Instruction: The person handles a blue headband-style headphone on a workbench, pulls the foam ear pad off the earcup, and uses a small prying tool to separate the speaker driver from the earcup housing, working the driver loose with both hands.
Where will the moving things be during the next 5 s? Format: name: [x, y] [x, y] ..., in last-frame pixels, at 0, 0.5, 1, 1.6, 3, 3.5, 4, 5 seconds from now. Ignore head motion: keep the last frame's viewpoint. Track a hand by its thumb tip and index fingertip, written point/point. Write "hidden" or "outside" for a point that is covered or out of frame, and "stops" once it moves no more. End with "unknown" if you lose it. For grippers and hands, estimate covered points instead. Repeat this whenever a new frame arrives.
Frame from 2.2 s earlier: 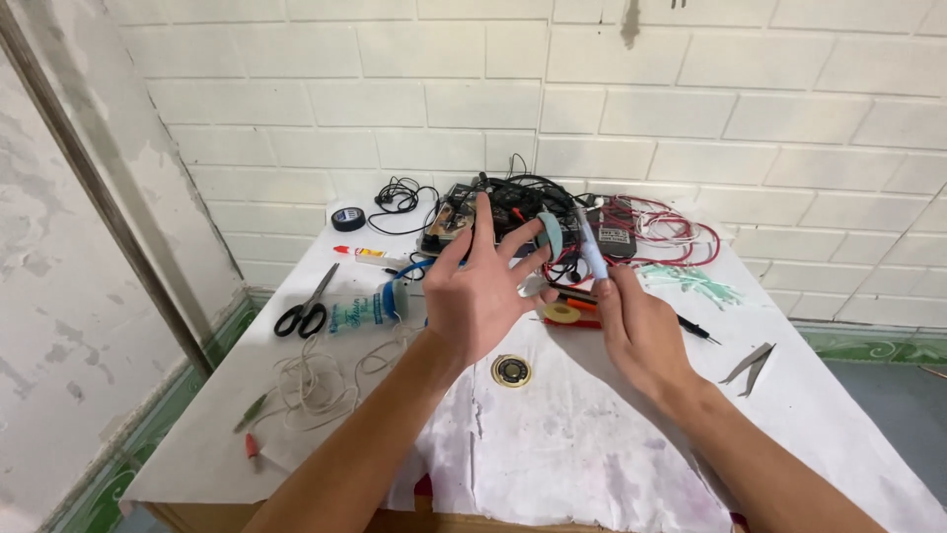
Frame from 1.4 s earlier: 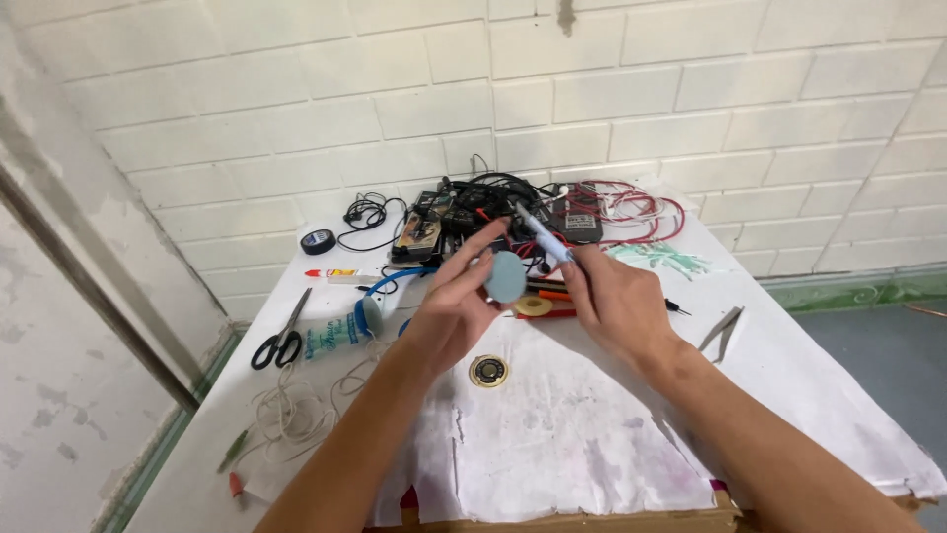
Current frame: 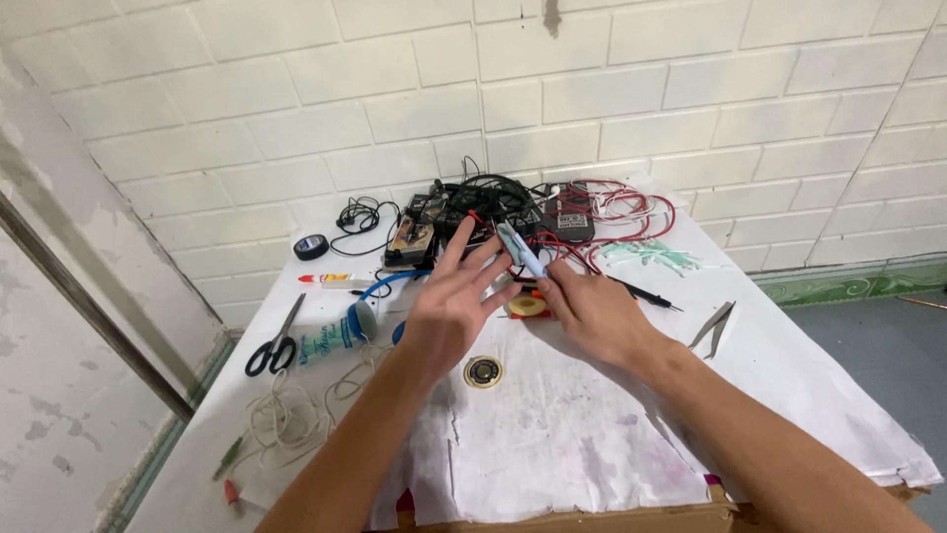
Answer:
round pale blue foam pad: [509, 244] [509, 260] [510, 262] [507, 250] [486, 258] [501, 245] [498, 255] [489, 276]
light blue handled prying tool: [528, 258] [528, 253] [529, 253] [547, 235] [517, 276] [535, 255] [529, 274] [524, 277]
left hand: [476, 264]/[470, 217] [469, 266]/[471, 215] [441, 256]/[471, 214] [423, 248]/[468, 209] [459, 255]/[463, 227] [422, 241]/[460, 210] [398, 238]/[466, 215] [463, 253]/[471, 223]
right hand: [543, 285]/[554, 291] [551, 276]/[548, 282] [556, 269]/[558, 273] [572, 252]/[577, 256] [545, 287]/[550, 285] [560, 269]/[566, 276] [556, 285]/[561, 276] [548, 289]/[550, 272]

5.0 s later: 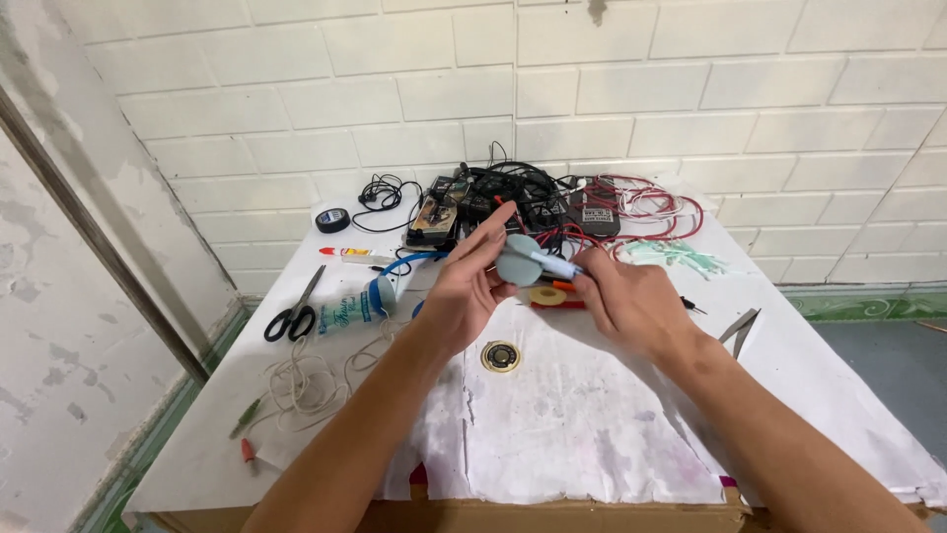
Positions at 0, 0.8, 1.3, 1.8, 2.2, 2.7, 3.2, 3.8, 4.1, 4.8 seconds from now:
round pale blue foam pad: [519, 261] [528, 256] [548, 265] [592, 302] [557, 237] [548, 244] [540, 225] [554, 238] [535, 248] [527, 244]
light blue handled prying tool: [553, 265] [559, 279] [642, 230] [621, 224] [592, 222] [591, 222] [587, 231] [566, 242] stops
left hand: [497, 235]/[505, 206] [509, 236]/[523, 205] [545, 272]/[538, 221] [531, 261]/[590, 287] [463, 220]/[553, 219] [453, 217]/[548, 225] [421, 214]/[536, 209] [497, 236]/[548, 230] [517, 247]/[531, 242] [496, 240]/[511, 246]
right hand: [579, 279]/[580, 262] [587, 283]/[596, 269] [571, 273]/[612, 271] [626, 208]/[605, 261] [612, 241]/[611, 262] [610, 242]/[615, 258] [599, 256]/[599, 264] [585, 256]/[587, 289] [585, 251]/[584, 287] [592, 264]/[597, 274]

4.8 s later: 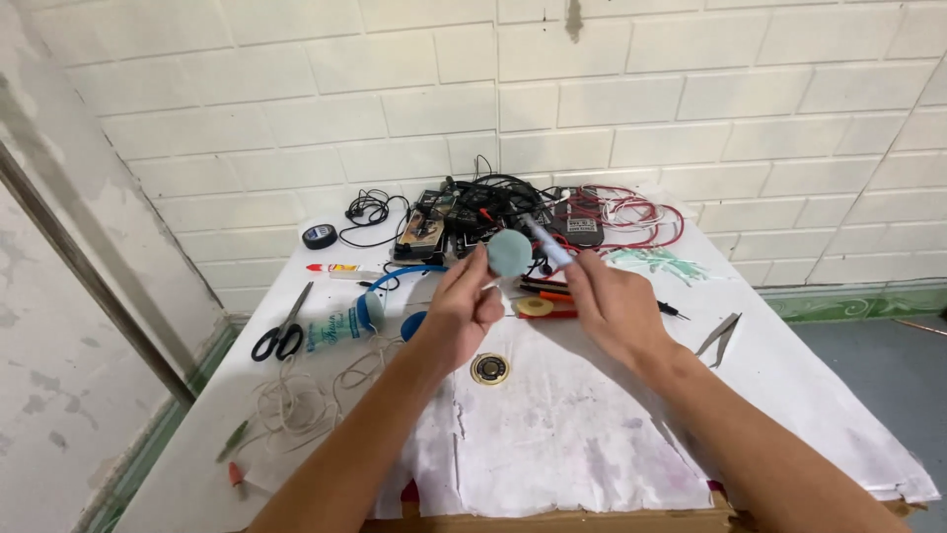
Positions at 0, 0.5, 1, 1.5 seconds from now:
light blue handled prying tool: [553, 249] [585, 225] [591, 238] [651, 205]
left hand: [479, 250]/[494, 256] [507, 266]/[510, 264] [504, 309]/[500, 309] [534, 316]/[534, 305]
right hand: [573, 272]/[578, 281] [591, 252]/[601, 264] [607, 245]/[610, 251] [643, 216]/[669, 223]

